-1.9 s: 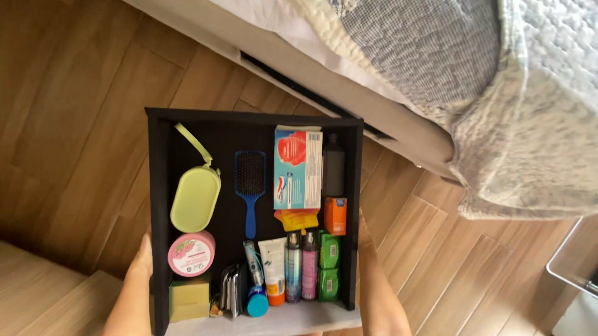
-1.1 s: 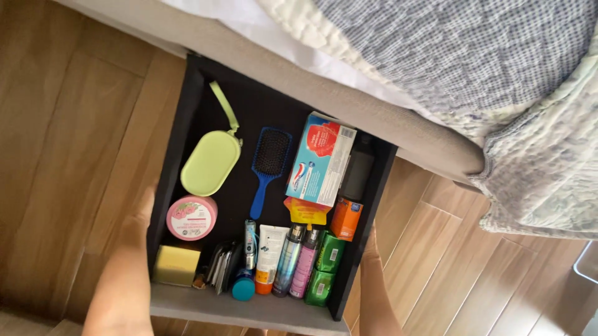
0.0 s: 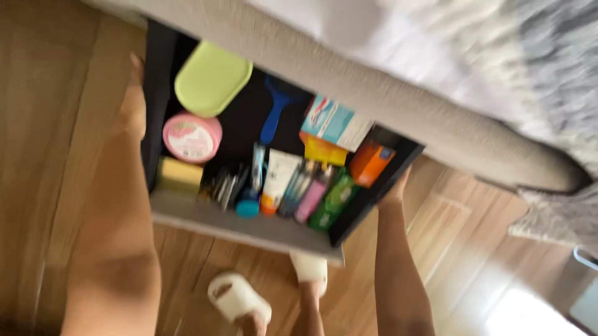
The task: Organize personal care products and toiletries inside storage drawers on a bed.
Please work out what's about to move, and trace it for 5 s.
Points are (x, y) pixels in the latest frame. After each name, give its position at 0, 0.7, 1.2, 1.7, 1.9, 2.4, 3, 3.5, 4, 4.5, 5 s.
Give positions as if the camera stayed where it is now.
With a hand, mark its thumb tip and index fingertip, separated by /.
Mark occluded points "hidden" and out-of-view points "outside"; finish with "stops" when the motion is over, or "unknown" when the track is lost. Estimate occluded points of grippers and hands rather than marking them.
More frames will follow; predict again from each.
black drawer with toiletries and blue hairbrush: (273, 145) (254, 132) (242, 131) (257, 84) (262, 83) (274, 81) stops
left hand: (121, 45)/(127, 60) (224, 225)/(228, 218) (190, 199)/(209, 192) (234, 101)/(239, 92) (245, 90)/(245, 82) (216, 108)/(207, 76) unknown
right hand: (413, 159)/(387, 142) (257, 227)/(257, 203) (240, 221)/(244, 210) (287, 131)/(284, 105) (290, 125)/(285, 98) (302, 149)/(302, 125) unknown

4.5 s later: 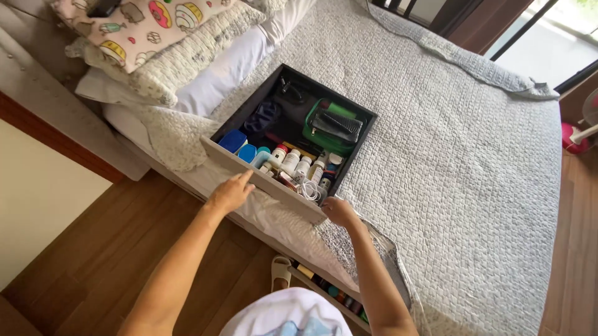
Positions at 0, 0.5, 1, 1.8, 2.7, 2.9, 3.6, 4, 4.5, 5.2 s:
black drawer with pill bottles and green pouch: (292, 140) (289, 127) (290, 131) (287, 126) (295, 114) stops
black leather wallet: (336, 124) (336, 124) (336, 124) (336, 124) (336, 124) (327, 122) (326, 124) (348, 120) (400, 151) (396, 160)
left hand: (254, 188)/(252, 171) (248, 152)/(248, 143) (251, 132)/(254, 125) (310, 141)/(314, 134) (323, 136)/(324, 134) (322, 130)/(331, 124) (318, 138)/(326, 127) (337, 120)/(342, 115) (392, 154)/(404, 148) (296, 119)/(296, 106)
right hand: (322, 209)/(321, 203) (309, 198)/(312, 196) (309, 193)/(314, 192) (333, 164)/(338, 174) (334, 165)/(340, 174) (334, 165)/(340, 173) (334, 165)/(340, 173) (334, 165)/(339, 173) (335, 158)/(340, 164) (335, 166)/(338, 175)

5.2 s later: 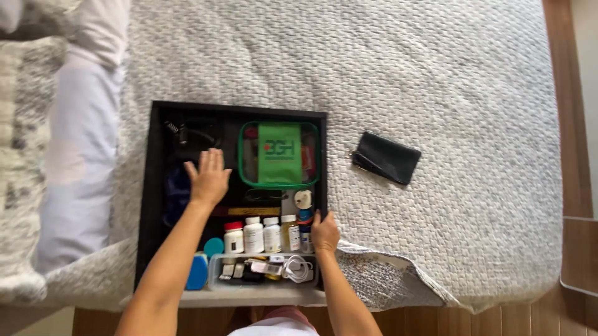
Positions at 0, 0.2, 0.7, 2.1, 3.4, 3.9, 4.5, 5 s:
black drawer with pill bottles and green pouch: (235, 201) (242, 203) (236, 196) (219, 335) (217, 334) outside outside outside
left hand: (229, 170)/(217, 149) (177, 189)/(153, 172) (164, 194)/(148, 197) (142, 306)/(134, 298) (115, 290)/(141, 278) outside/(134, 335) outside outside
right hand: (317, 210)/(325, 215) (321, 208)/(332, 213) (313, 198)/(322, 198) (313, 308)/(320, 297) (325, 293)/(309, 285) (310, 334)/(292, 327) outside outside

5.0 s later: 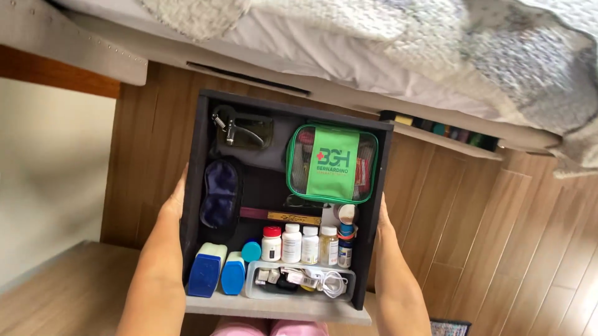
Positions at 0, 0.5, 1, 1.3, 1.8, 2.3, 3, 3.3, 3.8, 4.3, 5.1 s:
black drawer with pill bottles and green pouch: (285, 207) (301, 99) (301, 98) (302, 95) (314, 88) (313, 100) (313, 78) (314, 82) (314, 84) (297, 113) (293, 116)
left hand: (188, 162)/(197, 173) (199, 36)/(205, 75) (198, 27)/(201, 68) (205, 29)/(200, 62) (223, 28)/(215, 66) (207, 64)/(205, 89) (223, 32)/(218, 59) (221, 35)/(213, 62) (217, 38)/(209, 45) (302, 190)/(302, 155) (280, 175)/(291, 166)
right hand: (378, 184)/(358, 185) (400, 84)/(378, 92) (395, 85)/(372, 91) (397, 81)/(378, 84) (407, 77)/(388, 80) (406, 79)/(390, 82) (414, 48)/(397, 50) (409, 55)/(399, 56) (429, 78)/(422, 80) (312, 174)/(307, 144) (316, 176)/(308, 165)

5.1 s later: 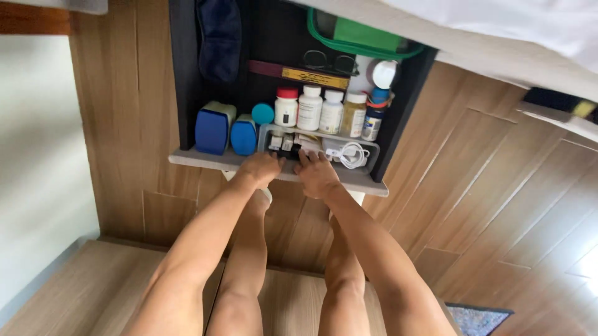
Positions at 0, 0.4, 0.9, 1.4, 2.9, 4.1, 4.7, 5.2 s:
black drawer with pill bottles and green pouch: (290, 89) (267, 90) (251, 81) (245, 82) (201, 87) stops
left hand: (268, 172)/(282, 158) (250, 126)/(265, 110) (240, 101)/(244, 88) (233, 101)/(234, 97) (219, 333)/(196, 309) (132, 335)/(114, 318) (132, 242)/(115, 211) (230, 261)/(231, 233)
right hand: (307, 183)/(300, 165) (290, 138)/(288, 128) (281, 114)/(280, 105) (277, 117)/(275, 107) (332, 328)/(346, 313) outside (240, 298)/(251, 275) (310, 311)/(326, 293)

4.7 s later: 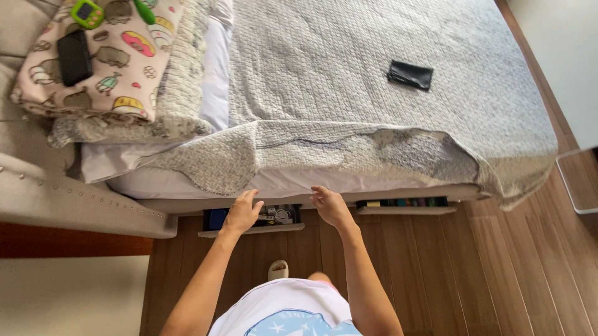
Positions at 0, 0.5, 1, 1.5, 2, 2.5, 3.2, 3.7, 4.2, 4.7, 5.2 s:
small rubber band: hidden hidden hidden hidden hidden hidden (400, 161) (421, 161) (443, 177) (458, 198) (471, 200)
left hand: (262, 201)/(255, 189) (303, 210)/(299, 194) (369, 216)/(364, 204) (384, 217)/(380, 211) (401, 188)/(397, 177) (411, 175)/(409, 174) (415, 173)/(410, 171) (422, 163)/(421, 160) (444, 176)/(442, 174) (459, 197)/(457, 196) (474, 184)/(464, 189)
right hand: (312, 197)/(313, 187) (353, 217)/(355, 208) (431, 224)/(431, 216) (457, 222)/(457, 216) (451, 191)/(449, 187) (403, 148)/(396, 140) (400, 164)/(398, 163) (423, 161)/(421, 159) (445, 180)/(437, 178) (464, 195)/(455, 193) (481, 191)/(474, 193)

